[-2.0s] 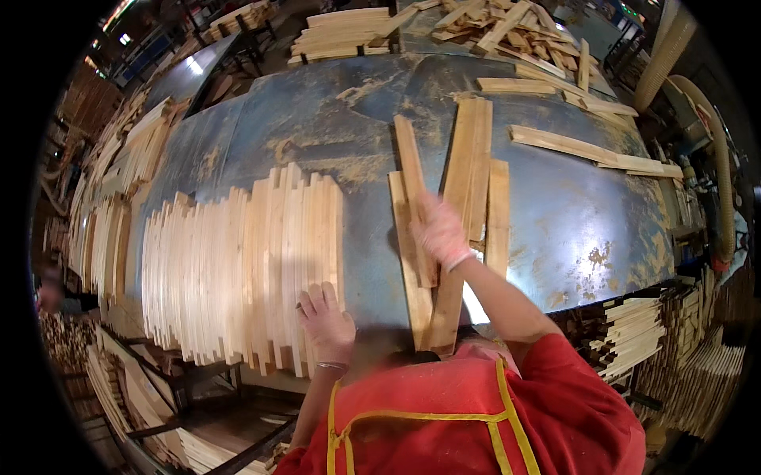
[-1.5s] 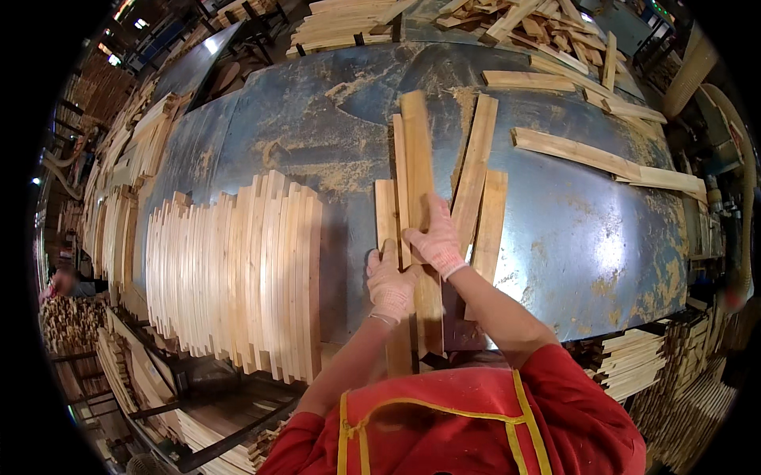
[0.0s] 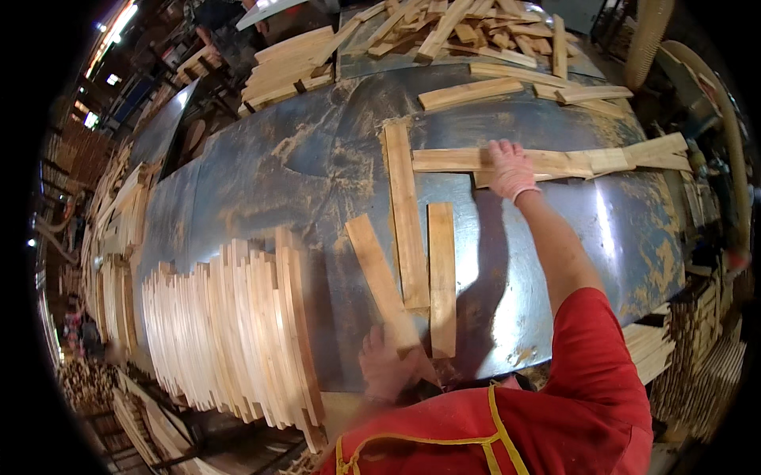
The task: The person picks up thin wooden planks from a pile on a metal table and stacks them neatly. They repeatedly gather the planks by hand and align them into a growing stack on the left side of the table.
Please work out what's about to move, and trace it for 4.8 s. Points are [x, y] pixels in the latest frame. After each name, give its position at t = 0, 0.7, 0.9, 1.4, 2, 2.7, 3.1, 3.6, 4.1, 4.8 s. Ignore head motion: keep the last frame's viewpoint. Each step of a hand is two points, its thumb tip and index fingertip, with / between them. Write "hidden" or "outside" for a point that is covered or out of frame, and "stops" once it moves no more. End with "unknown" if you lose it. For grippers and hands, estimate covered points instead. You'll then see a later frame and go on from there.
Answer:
long wooden plank: [383, 285] [374, 235] [391, 229] [344, 294] [302, 333] hidden hidden hidden hidden hidden
tan wooden plank: [405, 214] [405, 214] [405, 214] [405, 214] [405, 214] [406, 204] [417, 250] [386, 298] [327, 319] hidden
short tan wooden plank: [441, 279] [441, 279] [441, 279] [441, 279] [441, 279] [441, 279] [441, 279] [369, 299] hidden hidden
long pale wooden plank: [490, 160] [490, 217] [480, 221] [371, 308] [314, 339] hidden hidden hidden hidden hidden
pale wooden plank: [553, 172] [553, 172] [553, 172] [553, 172] [525, 254] [517, 216] [489, 264] [405, 299] [338, 316] hidden
pale wooden plank: [630, 154] [630, 154] [630, 154] [630, 154] [630, 154] [529, 199] [508, 265] [433, 322] [372, 330] hidden
thick wooden plank: hidden [594, 168] [594, 168] [594, 168] [594, 168] [594, 168] [594, 168] [594, 168] [594, 168] [559, 186]
left hand: [411, 352]/[387, 327] [392, 250]/[367, 225] [414, 261]/[381, 230] [365, 374]/[353, 349] [382, 341]/[363, 315] [402, 282]/[385, 262] [425, 330]/[409, 315] [377, 348]/[380, 342] [356, 353]/[324, 335] [532, 234]/[540, 180]
right hand: [495, 176]/[494, 141] [490, 245]/[502, 211] [482, 263]/[507, 224] [364, 321]/[378, 307] [511, 276]/[510, 244] [535, 226]/[521, 189] [486, 270]/[497, 244] [403, 312]/[400, 303] [356, 331]/[350, 331] [572, 194]/[558, 170]

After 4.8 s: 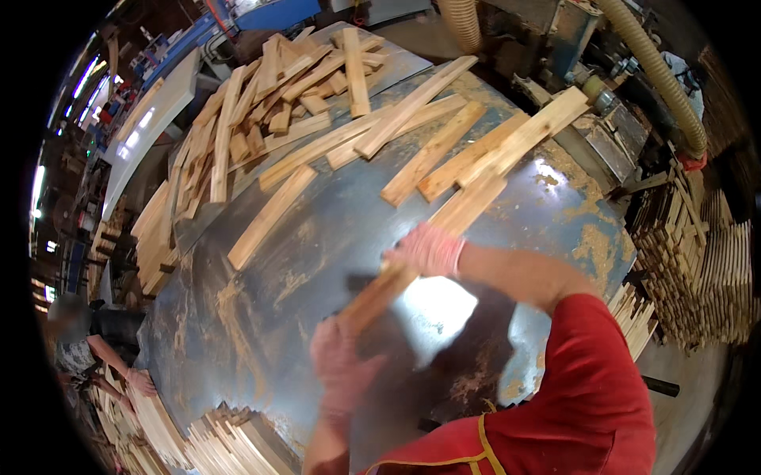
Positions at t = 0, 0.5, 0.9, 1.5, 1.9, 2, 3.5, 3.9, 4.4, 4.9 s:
thick wooden plank: [392, 283] [389, 337] [303, 414] [266, 454] hidden hidden hidden hidden hidden hidden
light wooden plank: [523, 137] [483, 210] [354, 390] [283, 465] [298, 462] [298, 462] [298, 462] [298, 462] [298, 473] hidden
smooth wooden plank: hidden hidden [410, 300] [381, 345] [363, 177] [357, 143] [325, 389] stops
long pale wooden plank: [323, 145] [323, 145] [323, 145] [323, 145] [323, 145] [323, 145] [313, 176] [364, 252] [336, 381] [282, 454]
left hand: [379, 357]/[347, 315] [365, 402]/[351, 370] [356, 465]/[331, 440] [307, 463]/[281, 459] [337, 406]/[311, 397] [337, 407]/[312, 398] [341, 408]/[319, 401] [340, 399]/[313, 394] outside/[330, 466] outside
right hand: [420, 273]/[391, 255] [461, 254]/[442, 225] [342, 356]/[358, 350] [392, 340]/[376, 327] [379, 196]/[376, 158] [387, 157]/[379, 130] [327, 175]/[301, 163] [399, 240]/[364, 223] [358, 395]/[357, 375] [313, 455]/[303, 440]

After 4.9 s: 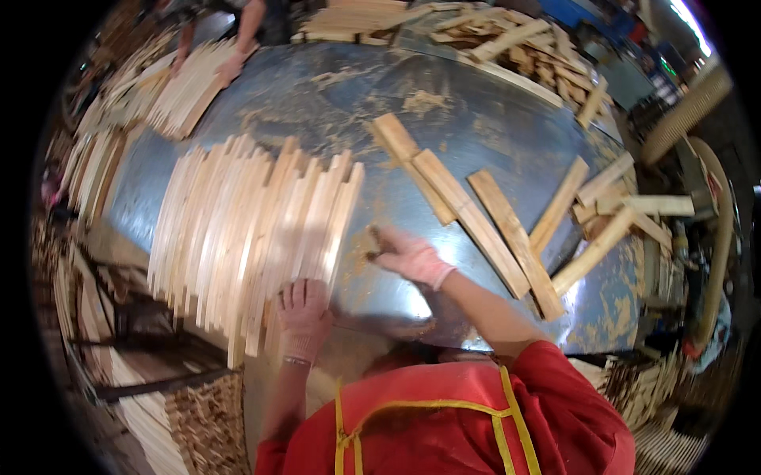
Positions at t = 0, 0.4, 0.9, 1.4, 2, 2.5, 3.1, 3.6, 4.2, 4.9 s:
smooth wooden plank: [471, 222] [465, 217] [495, 233] [435, 247] [360, 263] hidden hidden hidden hidden hidden
short wooden plank: [413, 166] [413, 166] [405, 163] [377, 232] [336, 263] hidden hidden hidden hidden hidden
long yellowish wooden plank: [517, 243] [522, 241] [512, 217] [444, 237] [367, 257] hidden hidden hidden hidden hidden
slim wooden plank: hidden hidden hidden hidden [285, 272] [266, 238] [355, 264] [399, 240] [421, 264] [553, 441]
left hand: [326, 314]/[311, 281] [396, 273]/[392, 240] [453, 213]/[438, 190] [382, 284]/[373, 268] [272, 319]/[281, 313] [234, 265]/[259, 264] [283, 287]/[284, 269] [164, 305]/[176, 297] [108, 258]/[104, 247] [325, 293]/[324, 283]
right hand: [378, 257]/[378, 237] [484, 253]/[488, 231] [512, 288]/[530, 253] [438, 260]/[438, 250] [370, 300]/[366, 287] [370, 302]/[364, 295] [432, 251]/[419, 227] [382, 275]/[401, 257] [400, 295]/[417, 276] [544, 440]/[544, 442]

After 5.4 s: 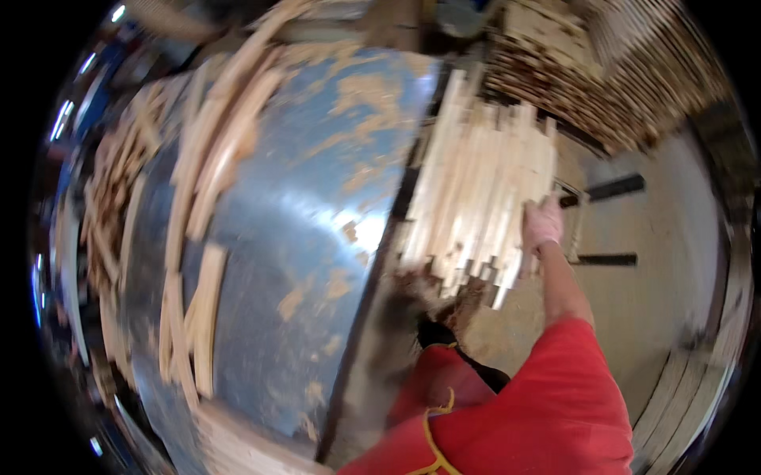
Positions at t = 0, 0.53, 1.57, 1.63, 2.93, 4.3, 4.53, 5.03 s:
bundle of wooden planks: hidden [277, 458] [268, 436] [256, 433] [277, 465] [268, 465] [267, 470] outside
left hand: outside outside [260, 454]/[266, 448] [258, 456]/[261, 450] outside outside outside outside
right hand: [525, 209]/[542, 200] [322, 398]/[314, 372] [245, 418]/[247, 392] [241, 418]/[242, 393] [289, 436]/[283, 426] [277, 447]/[267, 415] [278, 465]/[273, 428] outside

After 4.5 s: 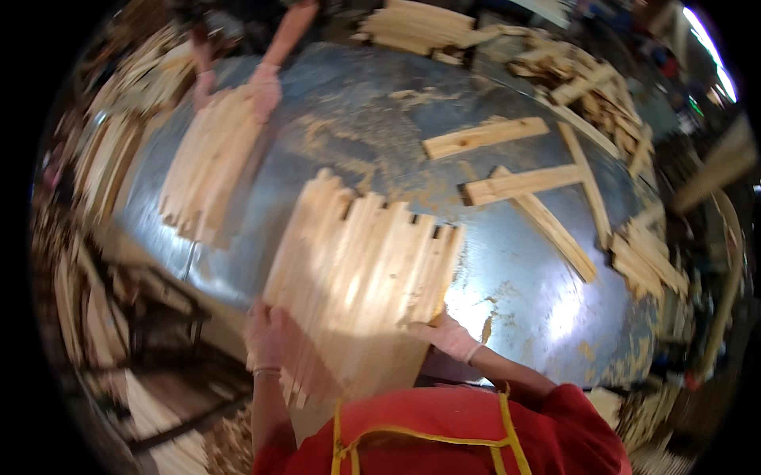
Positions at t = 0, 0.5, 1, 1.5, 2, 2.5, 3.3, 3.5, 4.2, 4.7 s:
bundle of wooden planks: [360, 291] [247, 243] [254, 247] stops
knotty wooden plank: [486, 137] [486, 137] [486, 137] [459, 104] [444, 129] [398, 253] [286, 253] hidden hidden hidden
wide wooden plank: [523, 184] [523, 184] [523, 184] [488, 108] [456, 132] [408, 257] [297, 258] hidden hidden hidden
light wooden plank: [547, 226] [547, 226] [547, 226] [547, 226] [552, 178] [416, 268] hidden hidden hidden hidden
long wooden plank: [587, 184] [587, 184] [582, 199] [529, 179] [532, 183] [431, 242] [495, 226] [554, 194] hidden hidden
left hand: [273, 309]/[267, 309] [186, 264]/[181, 257] [413, 226]/[412, 191] [457, 161]/[452, 128] [441, 182]/[433, 170] [391, 347]/[388, 305] [295, 319]/[279, 298] [303, 320]/[291, 294] [421, 275]/[418, 272] [329, 277]/[323, 249]
right hand: [405, 328]/[433, 304] [280, 281]/[304, 264] [575, 204]/[592, 186] [570, 231]/[579, 207] [555, 253]/[565, 225] [400, 310]/[401, 286] [509, 247]/[505, 233] [565, 205]/[568, 197] [435, 319]/[427, 291] [600, 304]/[602, 307]

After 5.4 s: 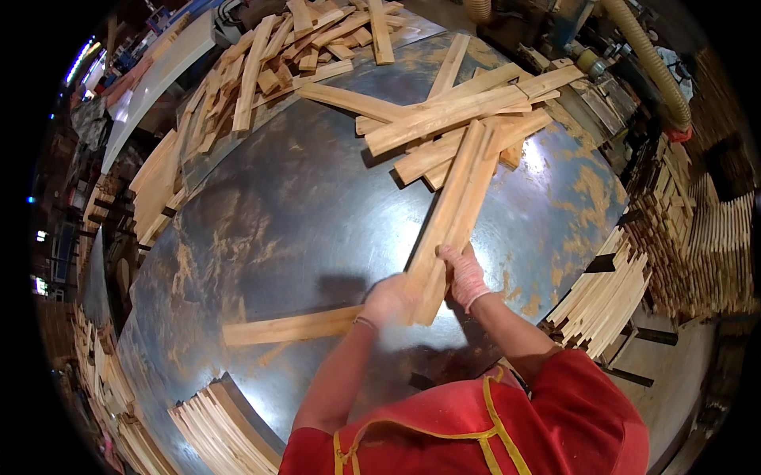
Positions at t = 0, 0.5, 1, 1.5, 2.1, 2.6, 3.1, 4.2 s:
yellowish wooden plank: [303, 325] [303, 325] [303, 325] [307, 324] [317, 326] [326, 327] [296, 369] hidden
tan wooden plank: [442, 220] [292, 354] [254, 439] hidden hidden hidden hidden hidden
bark-edged wooden plank: [461, 226] [381, 321] [423, 327] [614, 315] [632, 321] hidden hidden hidden
left hand: [419, 294]/[407, 282] [336, 423]/[326, 413] [294, 444]/[266, 437] [297, 298]/[274, 297] [304, 288]/[296, 291] [314, 324]/[297, 308] [320, 400]/[298, 385] [357, 304]/[304, 289]
right hand: [444, 248]/[452, 235] [383, 337]/[385, 322] [422, 346]/[422, 324] [589, 333]/[600, 323] [618, 338]/[619, 338] [623, 303]/[631, 299] [444, 283]/[444, 252] [452, 186]/[439, 158]

